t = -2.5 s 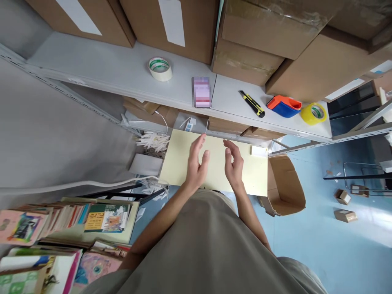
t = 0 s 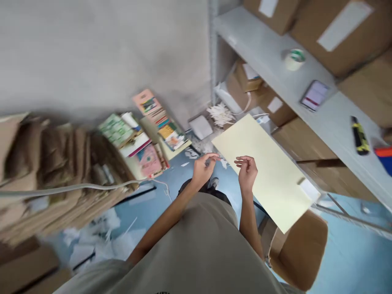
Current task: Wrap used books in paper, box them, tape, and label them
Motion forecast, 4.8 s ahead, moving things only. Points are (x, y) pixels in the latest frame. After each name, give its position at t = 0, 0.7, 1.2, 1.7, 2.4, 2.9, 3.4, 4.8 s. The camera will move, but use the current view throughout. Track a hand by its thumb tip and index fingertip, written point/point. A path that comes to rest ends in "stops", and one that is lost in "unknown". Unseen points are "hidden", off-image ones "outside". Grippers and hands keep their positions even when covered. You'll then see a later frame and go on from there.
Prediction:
green and white checkered book: (116, 130) (116, 130) (116, 130) (123, 133) (135, 136) (135, 134) hidden (65, 139)
white book with blue and yellow cityscape: (133, 133) (133, 133) (133, 133) (133, 133) (116, 126) (111, 127) (40, 105) (6, 132)
left hand: (215, 157)/(219, 157) (109, 171)/(109, 165) (122, 149)/(116, 145) (127, 147)/(122, 143) (129, 153)/(129, 148) (116, 146)/(119, 146) (38, 137)/(52, 136) (30, 171)/(16, 164)
right hand: (245, 159)/(241, 158) (136, 156)/(141, 155) (121, 137)/(130, 135) (129, 133)/(136, 135) (142, 138)/(149, 136) (139, 136)/(149, 136) unknown

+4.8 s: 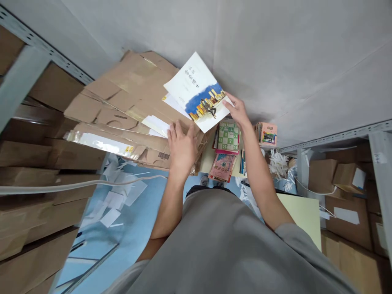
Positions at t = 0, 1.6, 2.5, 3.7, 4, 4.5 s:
green and white checkered book: (228, 136) (228, 136) (257, 150) outside outside outside
white book with blue and yellow cityscape: (197, 92) (239, 136) (228, 134) stops
left hand: (199, 136)/(194, 124) (227, 140)/(225, 140) (247, 153)/(241, 146) outside/(348, 276) outside outside/(366, 293)
right hand: (221, 100)/(219, 94) (248, 145)/(250, 142) (264, 149)/(265, 139) outside outside outside

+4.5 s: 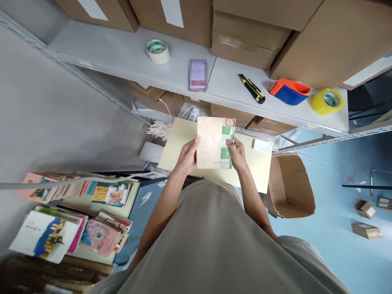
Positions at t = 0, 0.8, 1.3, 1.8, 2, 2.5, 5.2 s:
green and white checkered book: (216, 143) (214, 141) (213, 146) (212, 159) (206, 155) (204, 150) (187, 137)
left hand: (198, 138)/(206, 141) (208, 151)/(203, 139) (201, 152)/(197, 142) (196, 160)/(187, 152) (189, 155)/(186, 149) (194, 149)/(193, 157) (181, 142)/(182, 138)
right hand: (227, 139)/(223, 142) (224, 144)/(217, 141) (226, 148)/(220, 143) (222, 158)/(221, 148) (225, 153)/(221, 148) (217, 147)/(217, 152) (194, 142)/(196, 142)

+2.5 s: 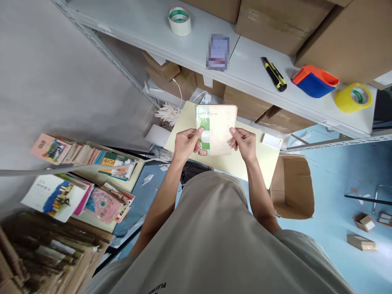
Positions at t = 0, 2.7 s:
green and white checkered book: (216, 130) (196, 121)
left hand: (206, 127)/(202, 137) (189, 126)/(190, 122)
right hand: (231, 127)/(228, 135) (202, 128)/(203, 129)

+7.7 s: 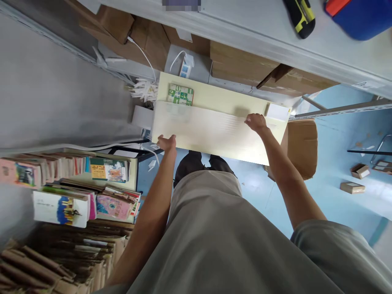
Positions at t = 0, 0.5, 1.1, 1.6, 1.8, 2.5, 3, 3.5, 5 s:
green and white checkered book: (180, 100) (180, 100) (180, 100) (185, 102) (188, 94) (237, 139) (235, 138) (233, 137) (234, 134)
translucent white wrapping sheet: (211, 131) (209, 133) (208, 132) (212, 136) (214, 135) (202, 129) (202, 129) (202, 129) (198, 125)
left hand: (177, 133)/(167, 130) (190, 123)/(181, 111) (178, 111)/(176, 101) (180, 96)/(174, 98) (185, 88)/(178, 87) (233, 132)/(227, 133) (231, 130)/(227, 134) (231, 130)/(227, 131) (233, 139)/(230, 135)
right hand: (247, 121)/(247, 122) (236, 140)/(239, 137) (188, 125)/(189, 132) (188, 124)/(190, 133) (188, 122)/(189, 133) (248, 142)/(243, 139) (244, 139)/(239, 137) (255, 142)/(254, 142) unknown

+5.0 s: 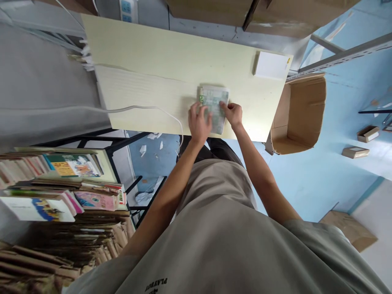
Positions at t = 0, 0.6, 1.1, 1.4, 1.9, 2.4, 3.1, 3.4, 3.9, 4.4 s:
green and white checkered book: (213, 108) (207, 103) (188, 103) (186, 104) (184, 103) (181, 107) stops
translucent white wrapping sheet: (160, 100) (151, 98) (142, 103) (139, 103) (137, 102) (104, 103) (104, 103) (104, 103) (74, 93) (74, 94)
yellow and black utility knife: hidden hidden hidden hidden hidden hidden hidden (193, 80) (167, 98) (163, 95)
left hand: (213, 115)/(209, 109) (215, 126)/(211, 109) (192, 122)/(191, 124) unknown

